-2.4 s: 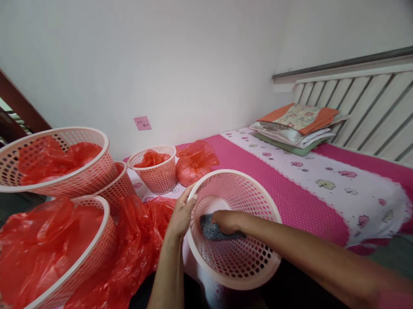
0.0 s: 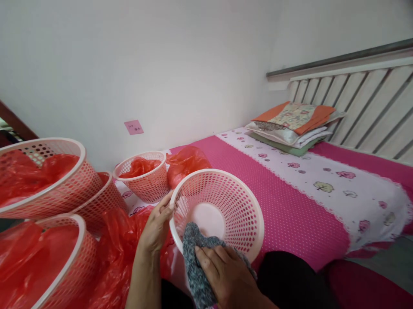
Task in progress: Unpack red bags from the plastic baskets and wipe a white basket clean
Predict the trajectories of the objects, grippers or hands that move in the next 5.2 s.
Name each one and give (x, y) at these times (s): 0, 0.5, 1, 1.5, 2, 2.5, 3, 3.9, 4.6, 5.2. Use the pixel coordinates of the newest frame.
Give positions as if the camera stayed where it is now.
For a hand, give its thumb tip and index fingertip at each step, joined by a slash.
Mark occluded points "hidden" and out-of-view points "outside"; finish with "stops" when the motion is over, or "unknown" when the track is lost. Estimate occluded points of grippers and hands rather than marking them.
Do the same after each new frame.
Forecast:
empty pale pink perforated plastic basket: (217, 219) (198, 222) (199, 222) (197, 219) (195, 218) (188, 225) (195, 220) (173, 193) stops
gray speckled cleaning cloth: (201, 257) (175, 255) (198, 257) (192, 254) (187, 252) (225, 224) (241, 199) (257, 220) (211, 242) (212, 226)
left hand: (177, 205)/(178, 189) (165, 206)/(164, 189) (169, 202)/(169, 189) (166, 204)/(167, 190) (164, 205)/(165, 192) (164, 206)/(165, 195) (161, 203)/(159, 193) (154, 201)/(151, 189) (195, 216)/(200, 204) (194, 212)/(210, 197)
right hand: (203, 273)/(194, 250) (175, 276)/(166, 259) (212, 275)/(201, 266) (198, 263)/(192, 259) (194, 263)/(187, 260) (239, 203)/(234, 203) (238, 217)/(233, 200) (260, 200)/(254, 198) (221, 209)/(213, 198) (208, 186)/(211, 177)

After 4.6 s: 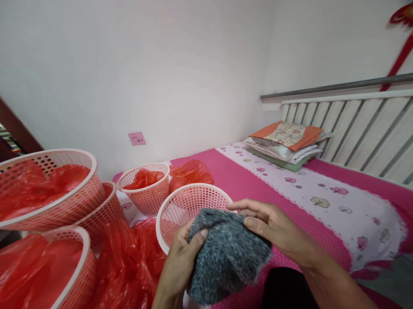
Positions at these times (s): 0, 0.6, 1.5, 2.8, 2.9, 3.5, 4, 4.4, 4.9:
gray speckled cleaning cloth: (227, 253) (228, 236) (205, 243) (228, 249) (232, 251) (217, 262) (197, 245) (202, 266) (210, 261)
left hand: (210, 227)/(212, 216) (211, 223)/(221, 209) (147, 218)/(154, 234) (179, 213)/(183, 222) (189, 218)/(186, 218) (208, 221)/(203, 235) (170, 212)/(174, 214) (180, 242)/(178, 254) (183, 237)/(182, 253)
right hand: (236, 220)/(226, 210) (226, 198)/(224, 190) (241, 210)/(264, 214) (240, 202)/(260, 209) (241, 202)/(259, 208) (210, 235)/(200, 240) (206, 307)/(210, 302) (230, 236)/(220, 223) (230, 239)/(223, 210)

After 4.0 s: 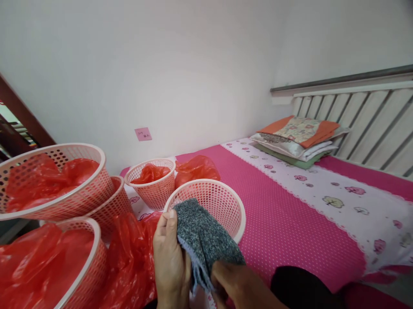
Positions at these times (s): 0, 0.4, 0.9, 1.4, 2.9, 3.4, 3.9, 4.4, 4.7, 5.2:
gray speckled cleaning cloth: (204, 240) (211, 263) (219, 259) (230, 278) (245, 244) (270, 237) (297, 230) (291, 228) (288, 245) (293, 263)
left hand: (177, 207)/(181, 209) (189, 239)/(186, 251) (191, 233)/(190, 248) (206, 241)/(200, 266) (216, 215)/(214, 200) (234, 229)/(232, 209) unknown
right hand: (213, 302)/(217, 297) (241, 234)/(229, 220) (241, 238)/(232, 207) (238, 265)/(251, 271) (249, 216)/(240, 211) (272, 207)/(267, 200) (300, 214)/(301, 208) (295, 220)/(293, 211) (290, 225)/(289, 218) (291, 238)/(288, 229)

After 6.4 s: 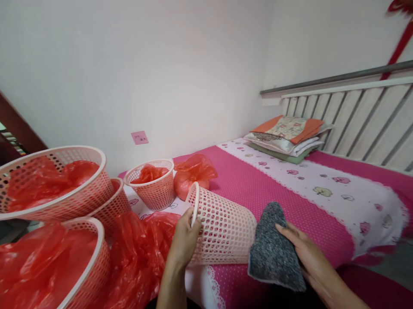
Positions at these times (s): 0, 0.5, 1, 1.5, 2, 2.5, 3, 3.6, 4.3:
empty pale pink perforated plastic basket: (221, 228) (216, 231) (225, 228) (226, 227) (224, 229) (225, 228) (223, 229) (214, 221) (212, 224)
gray speckled cleaning cloth: (274, 249) (257, 233) (218, 222) (223, 218) (232, 206) (248, 214) (257, 229) (248, 231) (218, 233)
left hand: (205, 214)/(204, 218) (198, 208)/(204, 208) (206, 211)/(212, 200) (216, 210)/(220, 200) (219, 214)/(220, 203) (215, 213)/(219, 206) (209, 209)/(215, 208) (214, 227)/(214, 217) (202, 205)/(213, 210)
right hand: (272, 224)/(270, 219) (249, 207)/(246, 203) (212, 239)/(211, 210) (221, 228)/(215, 205) (236, 207)/(225, 194) (250, 211)/(241, 201) (255, 231)/(256, 217) (253, 234)/(245, 225) (216, 242)/(213, 219)

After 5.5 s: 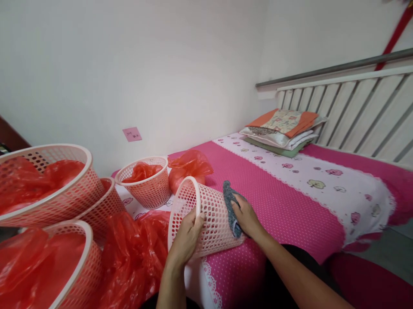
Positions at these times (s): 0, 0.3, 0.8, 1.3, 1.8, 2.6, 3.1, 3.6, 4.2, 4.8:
empty pale pink perforated plastic basket: (208, 220) (209, 220) (209, 226) (207, 214) (212, 218) (215, 219) (214, 222) (212, 219) (208, 232) (214, 221)
gray speckled cleaning cloth: (231, 208) (241, 216) (240, 230) (244, 231) (225, 219) (226, 211) (218, 201) (231, 203) (238, 225) (250, 225)
left hand: (205, 213)/(207, 220) (209, 209)/(208, 205) (190, 204)/(192, 217) (199, 209)/(200, 220) (202, 209)/(207, 210) (207, 208)/(213, 201) (206, 208)/(210, 202) (198, 208)/(204, 202) (189, 210)/(190, 205) (198, 212)/(200, 208)
right hand: (232, 201)/(226, 195) (240, 213)/(238, 202) (243, 239)/(237, 222) (250, 225)/(244, 217) (220, 240)/(226, 210) (218, 241)/(209, 210) (212, 211)/(207, 191) (228, 203)/(223, 191) (231, 238)/(230, 216) (252, 230)/(246, 213)

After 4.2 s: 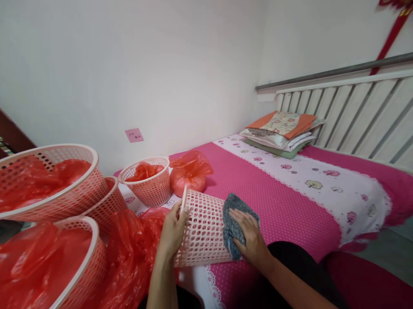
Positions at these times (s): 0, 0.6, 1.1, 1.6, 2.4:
empty pale pink perforated plastic basket: (208, 227) (213, 217) (209, 220) (220, 215) (218, 220)
gray speckled cleaning cloth: (237, 221) (248, 222) (235, 220) (210, 224) (209, 208)
left hand: (191, 206)/(191, 202) (199, 208)/(201, 205) (193, 203)/(200, 198) stops
right hand: (231, 234)/(229, 213) (250, 227)/(244, 211) (236, 234)/(227, 216) (204, 249)/(195, 228) (210, 221)/(199, 201)

